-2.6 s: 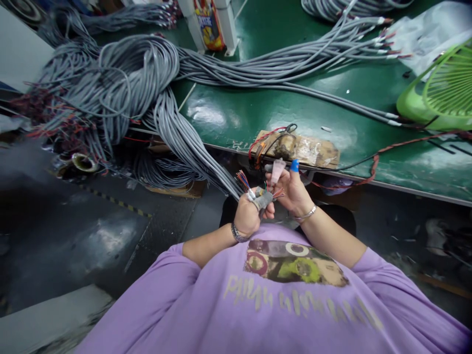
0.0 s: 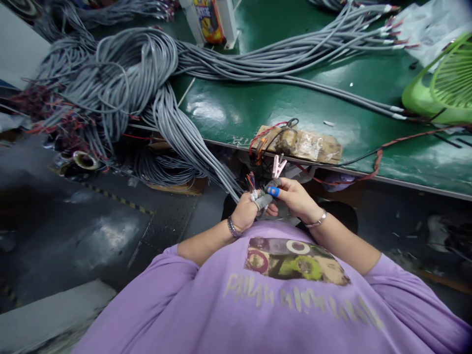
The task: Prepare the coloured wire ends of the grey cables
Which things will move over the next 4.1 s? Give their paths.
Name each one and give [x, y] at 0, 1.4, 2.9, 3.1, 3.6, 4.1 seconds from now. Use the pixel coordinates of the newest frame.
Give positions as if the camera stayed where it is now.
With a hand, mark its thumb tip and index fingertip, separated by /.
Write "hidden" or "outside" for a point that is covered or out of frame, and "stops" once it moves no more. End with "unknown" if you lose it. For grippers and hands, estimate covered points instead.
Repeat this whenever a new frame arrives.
left hand: [274, 195]/[271, 202] [269, 193]/[265, 199] [264, 189]/[261, 194] [266, 192]/[263, 197] [264, 189]/[260, 195] [271, 185]/[267, 192]
right hand: [269, 190]/[272, 193] [266, 187]/[270, 189] [272, 183]/[275, 187] [268, 184]/[272, 188] [279, 180]/[286, 186] [285, 159]/[281, 172]

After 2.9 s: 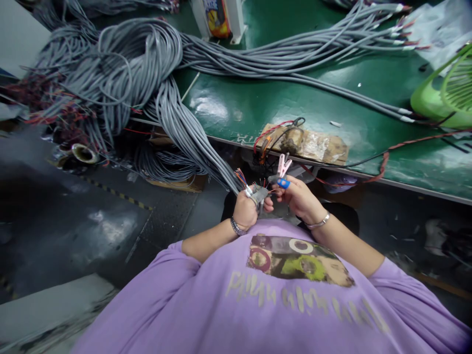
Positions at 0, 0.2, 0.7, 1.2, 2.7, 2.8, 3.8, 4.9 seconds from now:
left hand: [268, 189]/[264, 193] [270, 191]/[266, 196] [268, 188]/[263, 194] [276, 185]/[271, 191] [277, 197]/[272, 202] [276, 196]/[272, 202] [281, 182]/[276, 189] [279, 181]/[272, 187]
right hand: [277, 182]/[278, 187] [272, 184]/[276, 187] [283, 180]/[290, 186] [292, 158]/[285, 172] [274, 188]/[277, 191] [274, 189]/[277, 192] [292, 153]/[279, 168] [299, 148]/[272, 164]

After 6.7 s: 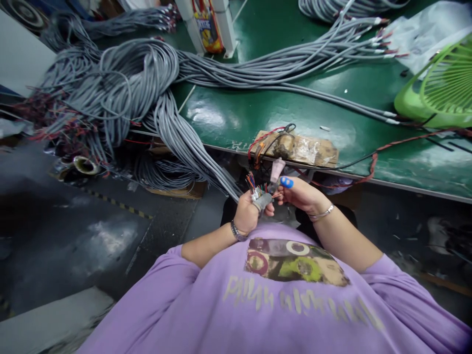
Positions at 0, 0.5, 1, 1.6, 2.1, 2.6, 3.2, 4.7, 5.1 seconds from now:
left hand: [271, 194]/[267, 200] [277, 198]/[273, 205] [274, 205]/[272, 213] [265, 194]/[262, 197] [269, 195]/[266, 200] [266, 194]/[262, 200] [262, 192]/[260, 196] [279, 189]/[275, 194] [274, 191]/[271, 197]
right hand: [279, 179]/[276, 190] [276, 189]/[275, 192] [266, 198]/[271, 199] [268, 193]/[274, 195] [264, 190]/[268, 193] [263, 190]/[268, 192] [264, 193]/[271, 194] [288, 153]/[271, 169] [289, 154]/[273, 172]

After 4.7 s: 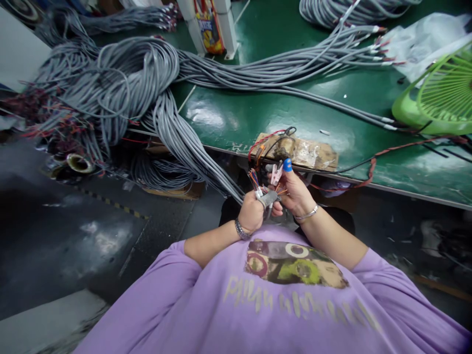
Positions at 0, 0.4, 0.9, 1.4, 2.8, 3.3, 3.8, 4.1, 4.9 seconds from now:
left hand: [280, 192]/[275, 197] [275, 194]/[271, 200] [274, 187]/[270, 194] [271, 194]/[269, 199] [270, 192]/[266, 196] [273, 186]/[267, 190] [272, 190]/[268, 192] [265, 191]/[264, 195] [269, 199]/[268, 197]
right hand: [288, 157]/[271, 172] [290, 158]/[273, 175] [284, 162]/[275, 173] [296, 158]/[274, 177] [294, 157]/[274, 174] [290, 161]/[268, 178] [291, 159]/[271, 173] [291, 167]/[276, 180] [272, 191]/[274, 194]

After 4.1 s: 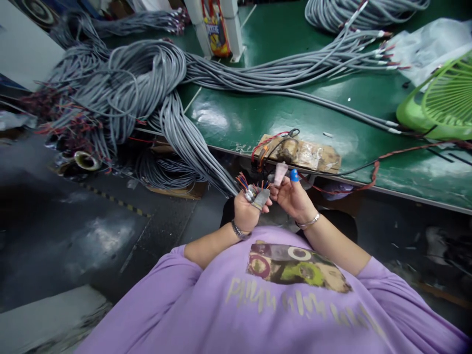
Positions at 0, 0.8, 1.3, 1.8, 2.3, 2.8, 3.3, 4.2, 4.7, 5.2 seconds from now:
left hand: [267, 191]/[266, 195] [271, 199]/[270, 197] [274, 203]/[274, 197] [276, 197]/[275, 193] [264, 196]/[269, 192] [283, 221]/[279, 209] [280, 215]/[271, 211] [262, 193]/[259, 200] [274, 204]/[267, 211] [262, 196]/[260, 202]
right hand: [293, 168]/[278, 181] [274, 191]/[276, 195] [287, 167]/[278, 180] [288, 156]/[273, 171] [298, 169]/[288, 180] [274, 206]/[273, 199] [273, 205]/[276, 200] [266, 202]/[272, 208] [271, 194]/[277, 200] [268, 199]/[272, 203]

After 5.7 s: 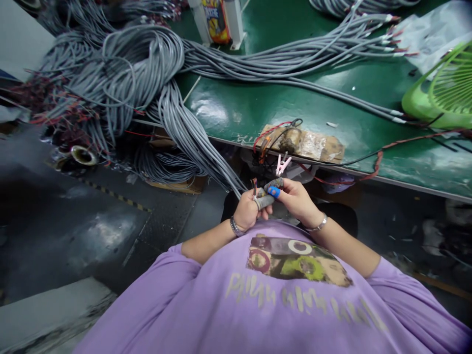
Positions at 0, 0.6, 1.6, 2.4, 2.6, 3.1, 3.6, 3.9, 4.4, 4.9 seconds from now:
left hand: [275, 196]/[267, 204] [269, 189]/[262, 198] [265, 187]/[261, 195] [268, 190]/[262, 197] [266, 188]/[262, 195] [268, 187]/[262, 195] [281, 185]/[273, 191] stops
right hand: [269, 189]/[269, 192] [272, 187]/[272, 186] [267, 187]/[270, 189] [271, 186]/[273, 185] [270, 185]/[273, 186] [293, 163]/[284, 174] [294, 149]/[277, 166] [291, 148]/[277, 164] [297, 148]/[278, 166] [289, 156]/[282, 166]

